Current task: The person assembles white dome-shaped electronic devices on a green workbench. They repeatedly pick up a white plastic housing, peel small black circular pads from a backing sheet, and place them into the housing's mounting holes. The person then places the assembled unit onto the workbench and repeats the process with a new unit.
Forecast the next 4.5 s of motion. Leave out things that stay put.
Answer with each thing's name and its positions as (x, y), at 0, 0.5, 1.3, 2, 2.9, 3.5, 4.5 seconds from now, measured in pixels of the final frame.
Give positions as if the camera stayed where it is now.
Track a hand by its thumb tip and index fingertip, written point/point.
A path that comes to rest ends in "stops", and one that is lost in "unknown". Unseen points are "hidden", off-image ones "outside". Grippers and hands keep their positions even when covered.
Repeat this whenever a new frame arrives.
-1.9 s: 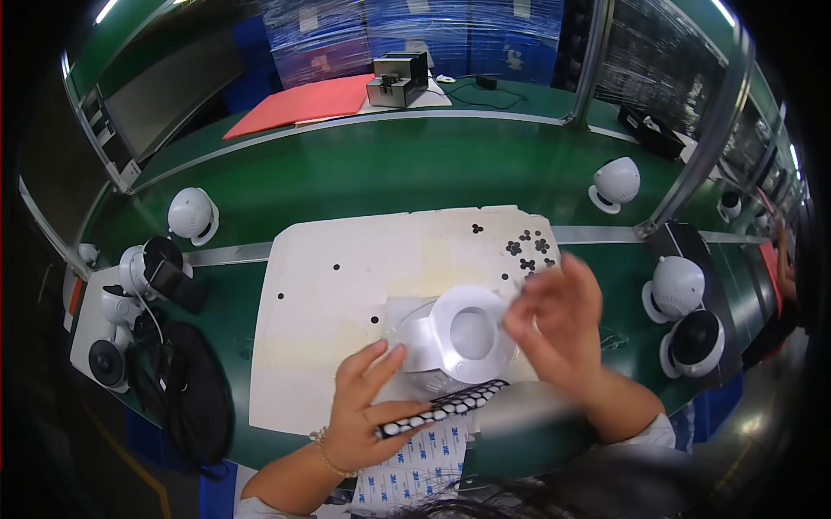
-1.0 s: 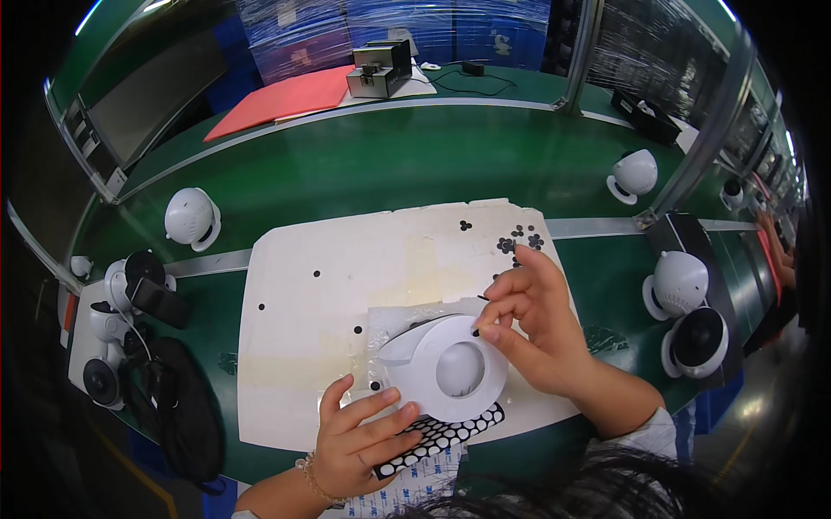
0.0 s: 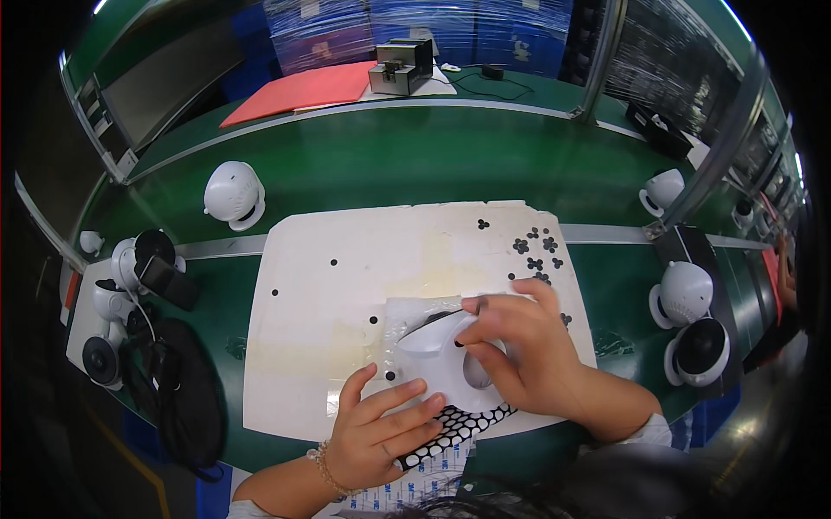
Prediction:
black pad backing sheet: (450, 429) (444, 432) (436, 434) (420, 435) (408, 436) (441, 451) (459, 452)
white dome-shaped device: (451, 353) (443, 355) (454, 357) (420, 363) (406, 363) (564, 171) (668, 196)
white dome-shaped device: (234, 195) (234, 195) (234, 195) (234, 195) (234, 195) (234, 195) (442, 358)
right hand: (476, 349)/(457, 316) (481, 404)/(479, 400) (480, 436)/(481, 417) (485, 401)/(483, 389) (469, 382)/(454, 373) (544, 206)/(549, 206) (506, 312)/(494, 298)

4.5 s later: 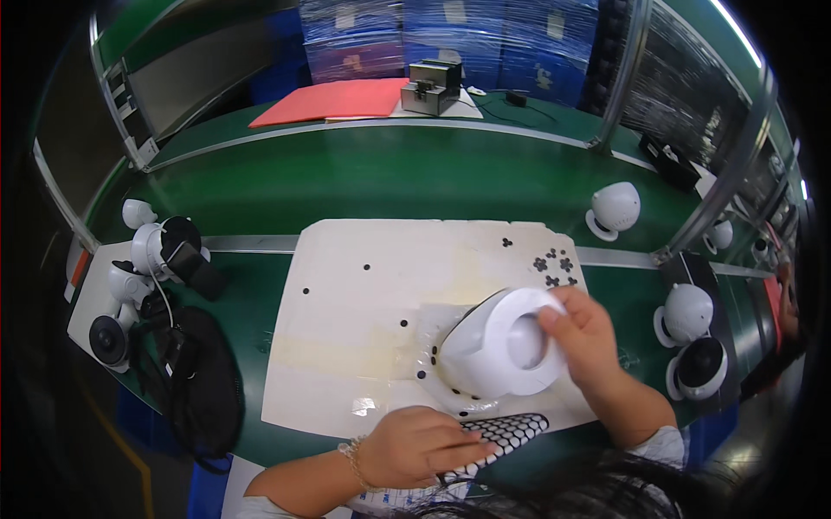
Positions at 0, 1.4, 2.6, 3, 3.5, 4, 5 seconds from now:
black pad backing sheet: (495, 440) (460, 416) (489, 428) (491, 428) (485, 430) (484, 430) (498, 417)
left hand: (457, 454)/(490, 444) (450, 426)/(452, 413) (457, 435)/(467, 432) (457, 433)/(466, 430) (461, 435)/(475, 426) (464, 430)/(475, 427) (476, 431)/(473, 423)
right hand: (543, 313)/(531, 302) (519, 423)/(519, 408) (531, 323)/(543, 253) (529, 328)/(540, 271) (505, 352)/(510, 300) (508, 376)/(497, 356) (522, 412)/(530, 390)

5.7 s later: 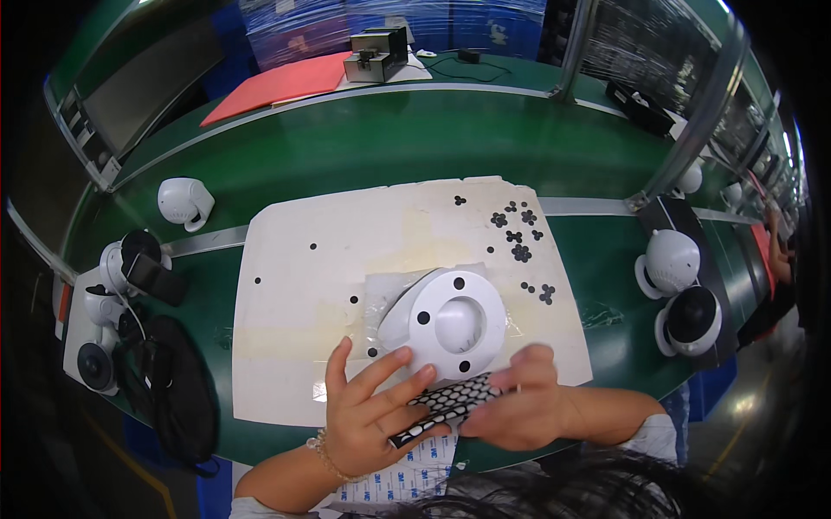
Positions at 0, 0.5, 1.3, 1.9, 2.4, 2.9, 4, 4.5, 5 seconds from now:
black pad backing sheet: (445, 405) (452, 399) (454, 402) (468, 405) (374, 406) (457, 421) (423, 389) (415, 405) (454, 399)
white dome-shaped device: (441, 324) (448, 317) (464, 290) (641, 150) stops
white dome-shaped device: (184, 204) (184, 204) (184, 204) (184, 204) (236, 157) (402, 288) (434, 327) (434, 327) (441, 322)
left hand: (440, 425)/(418, 416) (430, 426)/(418, 410) (421, 417)/(425, 408) (444, 438)/(470, 426) (432, 441)/(458, 430) (411, 435)/(447, 414) (405, 408)/(388, 398) (413, 414)/(399, 408) (410, 419)/(429, 410)
right hand: (474, 415)/(475, 408) (502, 337)/(498, 332) (538, 268)/(517, 263) (405, 180)/(403, 179) (287, 190)/(291, 172) (492, 250)/(480, 240) (492, 391)/(489, 375) (456, 427)/(442, 412) (496, 297)/(509, 242)

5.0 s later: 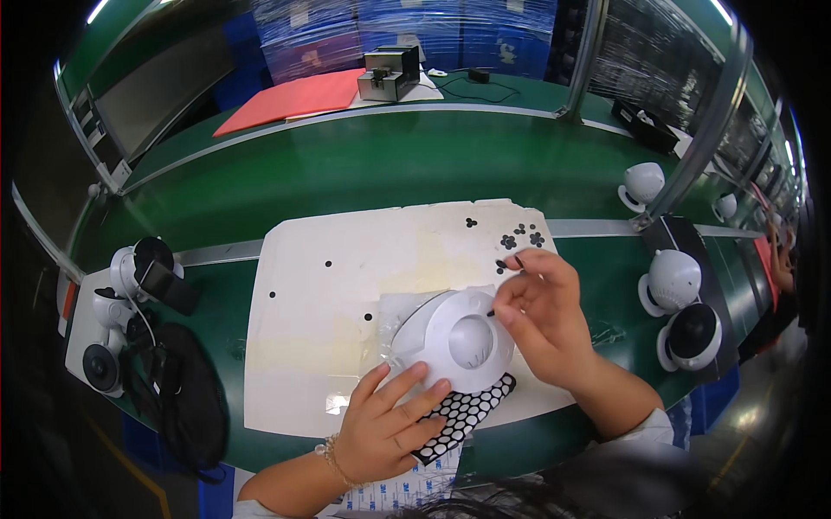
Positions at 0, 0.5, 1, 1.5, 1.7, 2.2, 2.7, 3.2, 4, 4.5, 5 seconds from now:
white dome-shaped device: (452, 341) (449, 340) (448, 341) (442, 340) (434, 341) (436, 343) (442, 341) (447, 337) (460, 338) (458, 338) (481, 270)
right hand: (503, 318)/(517, 267) (490, 313)/(496, 260) (490, 313)/(494, 262) (476, 336)/(472, 296) (461, 345)/(450, 298) (484, 376)/(476, 343) (483, 389)/(485, 386) (491, 397)/(484, 382) (516, 355)/(514, 349) (512, 361)/(509, 348) (540, 249)/(525, 249)

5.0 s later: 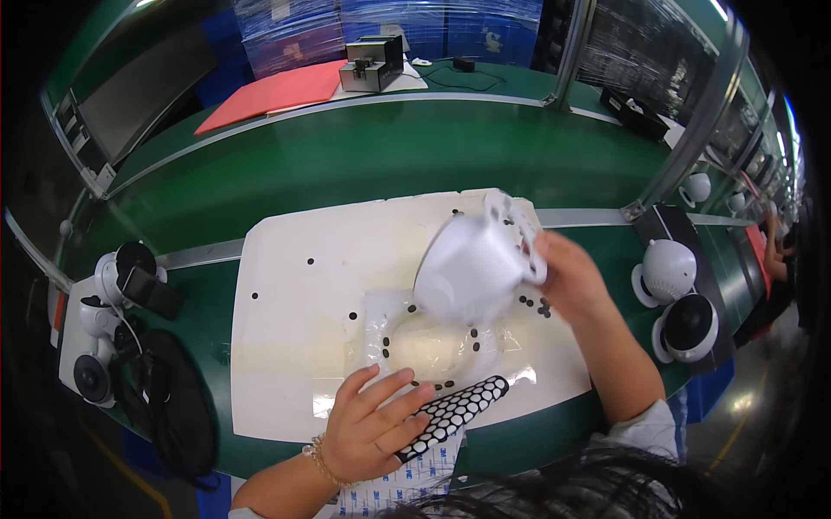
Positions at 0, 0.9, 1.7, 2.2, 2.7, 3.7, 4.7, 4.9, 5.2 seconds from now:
black pad backing sheet: (452, 415) (455, 422) (439, 428) (454, 434) (420, 405) (414, 398) (410, 405) (414, 400) (407, 406)
white dome-shaped device: (475, 263) (663, 177) stops
white dome-shaped device: (665, 272) (665, 266) (464, 345) (445, 341) stops
left hand: (404, 429)/(422, 421) (417, 443)/(432, 422) (397, 453)/(419, 422) (414, 452)/(437, 433) (396, 424)/(390, 409) (384, 413)/(373, 406) (396, 416)/(379, 410) stops
right hand: (536, 241)/(521, 241) (622, 301)/(640, 278) (460, 323)/(444, 291) (469, 309)/(458, 292) (475, 421)/(469, 371) (498, 386)/(500, 368) (469, 419)/(464, 420) (468, 431)/(461, 442) (465, 426)/(462, 428)

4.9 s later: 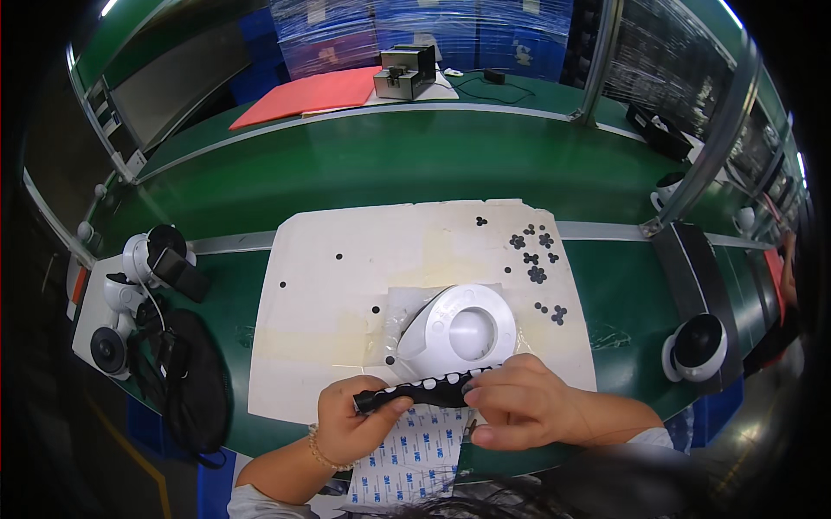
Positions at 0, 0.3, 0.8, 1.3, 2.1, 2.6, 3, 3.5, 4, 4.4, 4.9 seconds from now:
black pad backing sheet: (423, 391) (416, 396) (450, 406) (464, 408) (459, 412) (458, 414) (457, 412) (463, 408) (457, 410) (458, 410) (462, 403)
white dome-shaped device: (456, 333) (456, 333) (456, 333) (453, 338) (441, 340) (438, 343) (441, 341) (453, 339) stops
left hand: (408, 405)/(390, 400) (409, 408)/(391, 403) (415, 416)/(414, 405) (423, 419)/(432, 412) (427, 421)/(438, 407) (429, 419)/(438, 407) (422, 415)/(434, 409) (421, 416)/(433, 410) (425, 416)/(430, 408) (420, 422)/(430, 409) (428, 417)/(432, 407)
right hand: (471, 423)/(462, 428) (468, 418)/(464, 416) (509, 338)/(538, 290) (482, 300)/(491, 225) (461, 337)/(459, 272) (457, 339)/(451, 280) (466, 342)/(462, 288) (499, 363)/(500, 340) (490, 377)/(487, 371) (492, 378)/(488, 370) (496, 391)/(496, 368)

